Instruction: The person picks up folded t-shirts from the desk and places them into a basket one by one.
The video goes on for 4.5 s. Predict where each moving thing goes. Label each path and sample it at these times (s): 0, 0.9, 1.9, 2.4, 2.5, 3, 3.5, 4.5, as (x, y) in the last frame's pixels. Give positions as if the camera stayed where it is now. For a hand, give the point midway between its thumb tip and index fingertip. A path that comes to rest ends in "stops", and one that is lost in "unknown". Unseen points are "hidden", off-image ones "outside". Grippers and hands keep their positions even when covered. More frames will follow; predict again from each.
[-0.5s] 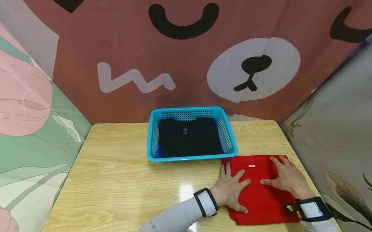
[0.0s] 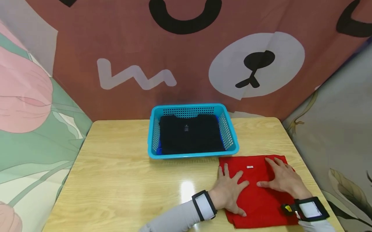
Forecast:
folded red t-shirt: (257, 191) (234, 196) (216, 195) (209, 197) (207, 197) (201, 198) (195, 199) (198, 198)
left hand: (248, 200) (222, 205) (199, 203) (193, 198) (191, 195) (180, 183) (168, 173) (170, 175)
right hand: (265, 172) (244, 182) (234, 182) (228, 184) (225, 184) (218, 184) (212, 181) (223, 175)

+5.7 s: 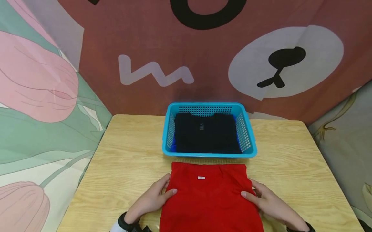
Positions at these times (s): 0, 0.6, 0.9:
folded red t-shirt: (209, 201) (214, 183) (213, 161)
left hand: (180, 186) (176, 163) (176, 140)
right hand: (243, 187) (255, 170) (252, 146)

